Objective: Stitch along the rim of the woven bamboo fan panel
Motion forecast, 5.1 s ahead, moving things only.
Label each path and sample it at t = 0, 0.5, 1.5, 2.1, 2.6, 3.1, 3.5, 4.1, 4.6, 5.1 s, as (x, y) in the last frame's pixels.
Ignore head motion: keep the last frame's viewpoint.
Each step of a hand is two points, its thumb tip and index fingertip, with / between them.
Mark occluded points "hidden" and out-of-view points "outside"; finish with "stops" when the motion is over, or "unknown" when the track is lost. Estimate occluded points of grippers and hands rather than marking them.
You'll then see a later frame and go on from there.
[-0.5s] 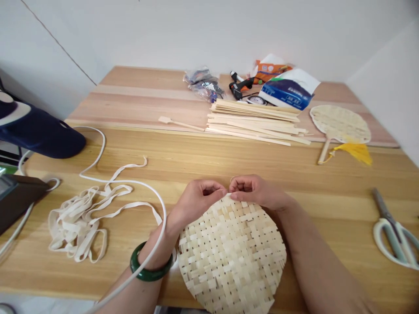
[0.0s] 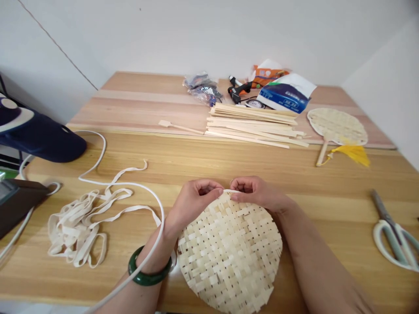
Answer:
round woven bamboo fan panel: (230, 251) (231, 249) (234, 253) (238, 250) (241, 250) (240, 251) (241, 252) (240, 251) (242, 251) (247, 247)
left hand: (225, 189)/(225, 193) (227, 190)/(227, 192) (226, 195)/(225, 200) (227, 194)/(226, 199) (227, 195)/(225, 199) (226, 194)/(223, 198) (226, 194)/(224, 198) (226, 193)/(224, 198) (230, 198)/(228, 200) (230, 196)/(227, 200)
right hand: (231, 200)/(233, 197) (231, 200)/(235, 198) (233, 189)/(231, 191) (246, 170)/(242, 171) (234, 193)/(228, 197) (234, 192)/(230, 196) (234, 190)/(231, 195) (234, 193)/(226, 194) (234, 194)/(231, 199) (234, 192)/(229, 195)

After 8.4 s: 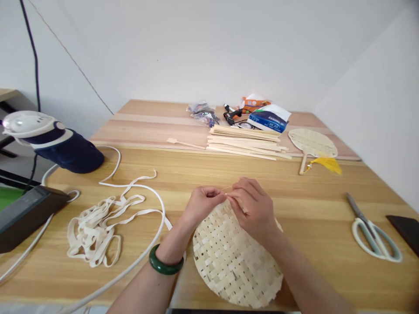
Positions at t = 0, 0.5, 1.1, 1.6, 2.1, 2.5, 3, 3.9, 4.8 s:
round woven bamboo fan panel: (236, 254) (234, 245) (232, 244) (231, 243) (230, 243) (229, 250) (228, 246) (231, 238) (235, 245)
needle with cream thread: (227, 194) (230, 193) (233, 192) (231, 192) (230, 192) (228, 195) (225, 193) (234, 190) hidden
left hand: (228, 195)/(226, 200) (224, 195)/(223, 199) (226, 193)/(223, 198) (225, 193)/(224, 197) (224, 194)/(223, 198) (223, 198)/(221, 202) (220, 195)/(220, 200) (222, 191)/(220, 196) (226, 195)/(225, 200)

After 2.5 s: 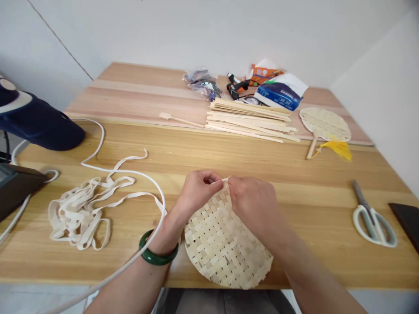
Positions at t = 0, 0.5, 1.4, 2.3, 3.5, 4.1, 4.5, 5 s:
round woven bamboo fan panel: (227, 237) (225, 234) (229, 226) (234, 234) (247, 241) (244, 243) stops
needle with cream thread: (228, 180) (225, 178) (236, 175) hidden (232, 172) (270, 174) (279, 178) (292, 180)
left hand: (222, 183)/(220, 188) (219, 180)/(219, 185) (222, 176)/(220, 181) (227, 180)/(224, 185) (230, 181)/(227, 183) (232, 184)/(229, 188) stops
right hand: (239, 188)/(233, 197) (232, 184)/(230, 192) (245, 181)/(236, 173) (285, 191)/(279, 199) (235, 163)/(242, 174) (287, 151)/(288, 154) (299, 156)/(301, 158) unknown

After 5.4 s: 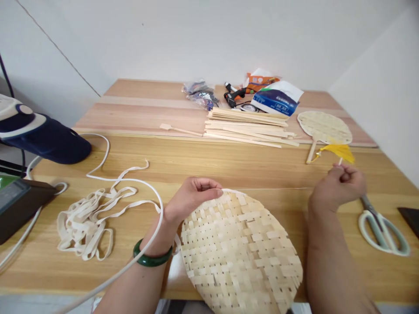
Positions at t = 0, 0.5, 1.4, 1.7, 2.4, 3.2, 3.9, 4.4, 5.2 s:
round woven bamboo fan panel: (240, 252) (233, 253) (242, 235) (243, 234) (243, 233) (246, 236) (246, 236) (247, 241) (249, 247)
left hand: (225, 193)/(223, 195) (229, 195)/(226, 200) (222, 177)/(227, 183) (218, 176)/(221, 182) (222, 182)/(224, 182) (225, 184)/(219, 191) (219, 187)/(222, 188) (222, 182)/(215, 195) (225, 192)/(231, 191)
right hand: (335, 170)/(334, 168) (254, 170)/(256, 168) (243, 187)/(246, 189) (245, 187)/(248, 189) (246, 183)/(247, 188) (243, 187)/(246, 189) (244, 185)/(246, 187) (244, 190)/(245, 191) (244, 195)/(243, 195)

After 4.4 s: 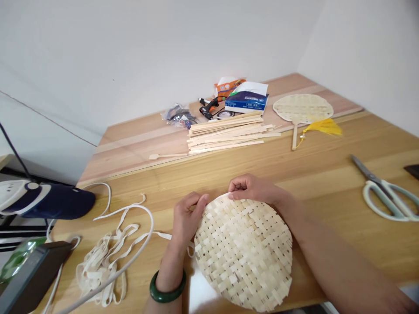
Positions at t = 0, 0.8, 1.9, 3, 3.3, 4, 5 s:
round woven bamboo fan panel: (243, 251) (247, 256) (246, 257) (245, 247) (245, 247) (237, 251) (236, 269)
left hand: (208, 197)/(206, 211) (214, 205)/(221, 203) (223, 201)/(225, 199) (218, 197)/(223, 199) (221, 198)/(221, 203) (215, 200)/(217, 205) (217, 208)/(220, 212)
right hand: (229, 200)/(234, 199) (230, 205)/(233, 203) (227, 205)/(231, 203) (226, 201)/(231, 202) (226, 201)/(231, 201) (272, 146)/(268, 144) (226, 196)/(226, 198)

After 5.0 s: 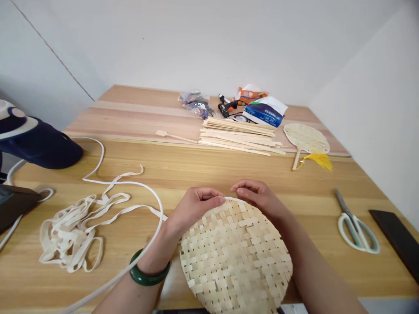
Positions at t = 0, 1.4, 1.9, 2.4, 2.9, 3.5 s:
round woven bamboo fan panel: (236, 257) (241, 250) (244, 251) (242, 254) (243, 253) (237, 255)
right hand: (237, 190)/(233, 192) (231, 201)/(227, 202) (230, 204)/(225, 201) (229, 203)/(225, 200) (232, 199)/(233, 199) (241, 188)/(236, 189)

